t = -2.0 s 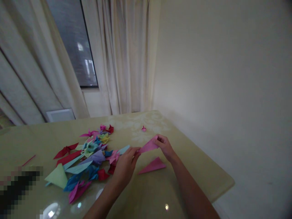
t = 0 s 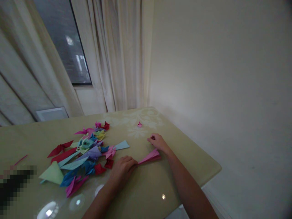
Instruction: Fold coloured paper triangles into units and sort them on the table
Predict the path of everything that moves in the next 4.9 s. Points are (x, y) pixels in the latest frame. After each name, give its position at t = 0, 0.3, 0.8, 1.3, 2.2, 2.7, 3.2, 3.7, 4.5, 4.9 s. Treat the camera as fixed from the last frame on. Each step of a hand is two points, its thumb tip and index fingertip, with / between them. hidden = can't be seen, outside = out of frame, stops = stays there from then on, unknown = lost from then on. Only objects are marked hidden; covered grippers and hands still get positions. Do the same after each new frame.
pink paper triangle: (151, 156) (151, 157) (151, 157) (152, 160) (145, 159) (146, 158) (144, 154) stops
light blue paper triangle: (122, 145) (122, 145) (122, 145) (122, 145) (138, 144) (139, 144) (141, 141) (140, 139) (137, 145) (137, 145)
left hand: (135, 165)/(138, 166) (134, 161)/(136, 161) (136, 162)/(136, 163) (137, 164)/(139, 165) (130, 160)/(132, 161) (135, 161)/(136, 160) (132, 159)/(135, 158) (129, 164)/(136, 160) (129, 153)/(131, 149) (130, 154)/(131, 150)
right hand: (148, 139)/(150, 142) (148, 138)/(151, 141) (150, 136)/(152, 139) (144, 142)/(143, 142) (144, 145)/(143, 143) (142, 145)/(141, 140) (145, 142)/(144, 140) (142, 140)/(143, 138) (140, 143)/(141, 143) (141, 143)/(140, 139)

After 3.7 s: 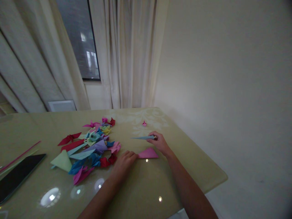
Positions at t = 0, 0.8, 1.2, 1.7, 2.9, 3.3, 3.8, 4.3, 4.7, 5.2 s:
light blue paper triangle: (145, 138) (143, 144) (144, 144) (148, 154) (140, 158) stops
purple paper triangle: (100, 146) (100, 146) (100, 146) (100, 146) (105, 138) (143, 152) (146, 156) (145, 149) (146, 151) (147, 155)
left hand: (133, 161)/(139, 159) (133, 151)/(136, 147) (134, 152)/(136, 148) (136, 158)/(138, 155) (103, 140)/(107, 138) (140, 160)/(146, 156) (134, 154)/(139, 148) (133, 151)/(135, 150) (134, 154)/(135, 151) (134, 158)/(136, 156)
right hand: (147, 139)/(148, 138) (145, 142)/(146, 142) (146, 142)/(145, 138) (146, 140)/(146, 139) (142, 146)/(143, 145) (142, 144)/(140, 144) (141, 150)/(139, 149) unknown

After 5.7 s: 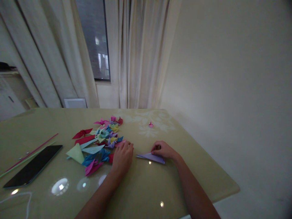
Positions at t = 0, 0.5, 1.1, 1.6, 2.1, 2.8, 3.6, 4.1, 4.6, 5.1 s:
pink paper triangle: hidden hidden (130, 147) (132, 143) (133, 143) (148, 143) (151, 144) (153, 149) (155, 156) (152, 154)
left hand: (131, 148)/(133, 147) (123, 146)/(121, 146) (116, 146)/(118, 145) (116, 146)/(118, 146) (118, 144)/(120, 143) (132, 146)/(135, 145) (141, 149)/(142, 148) (144, 155)/(144, 153) (144, 161)/(144, 161) (142, 159)/(143, 160)
right hand: (151, 153)/(152, 152) (150, 156)/(149, 153) (147, 165)/(144, 156) (148, 164)/(143, 157) (146, 160)/(144, 154) (152, 140)/(150, 137) (157, 140)/(157, 143) (155, 141)/(155, 141) (152, 143)/(153, 143) (151, 163)/(148, 149)

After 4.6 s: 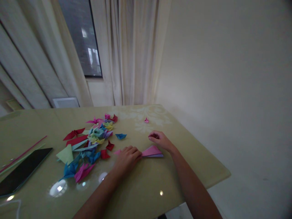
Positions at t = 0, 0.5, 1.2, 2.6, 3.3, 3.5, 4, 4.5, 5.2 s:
pink paper triangle: (152, 151) (148, 149) (148, 149) (144, 150) (143, 150) (143, 149) (141, 151) (141, 150) (146, 152)
left hand: (141, 156)/(141, 156) (139, 155)/(140, 155) (134, 154)/(141, 153) (132, 153)/(138, 153) (110, 139)/(111, 136) (99, 143)/(100, 142) (106, 138)/(108, 132) (102, 143)/(107, 134) (129, 143)/(126, 136)
right hand: (148, 138)/(149, 138) (148, 158)/(145, 145) (149, 157)/(145, 147) (143, 155)/(142, 150) (144, 154)/(142, 149) (144, 155)/(142, 149) (143, 155)/(142, 149) (143, 155)/(142, 149) (141, 147)/(140, 139)

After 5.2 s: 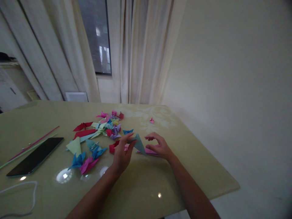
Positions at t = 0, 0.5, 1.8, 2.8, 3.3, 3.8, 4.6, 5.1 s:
light blue paper triangle: (139, 144) (142, 146) (154, 149) (152, 149) (151, 149) (150, 150) (147, 153) (147, 157)
left hand: (134, 142)/(132, 135) (142, 145)/(136, 132) (137, 153)/(145, 148) (138, 155)/(145, 151) (137, 154)/(144, 151) (140, 151)/(142, 151) (126, 141)/(125, 142) (119, 136)/(117, 132)
right hand: (145, 147)/(145, 139) (145, 145)/(146, 146) (154, 144)/(156, 142) (152, 157)/(150, 148) (151, 156)/(149, 148) (149, 156)/(148, 149) (148, 161)/(146, 152) (148, 164)/(146, 155)

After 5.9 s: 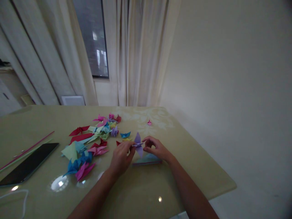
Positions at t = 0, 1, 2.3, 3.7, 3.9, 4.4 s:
left hand: (133, 146)/(135, 145) (138, 148)/(139, 145) (140, 150)/(141, 147) (137, 149)/(140, 146) (138, 150)/(140, 147) (137, 150)/(139, 150)
right hand: (143, 149)/(142, 143) (144, 147)/(143, 147) stops

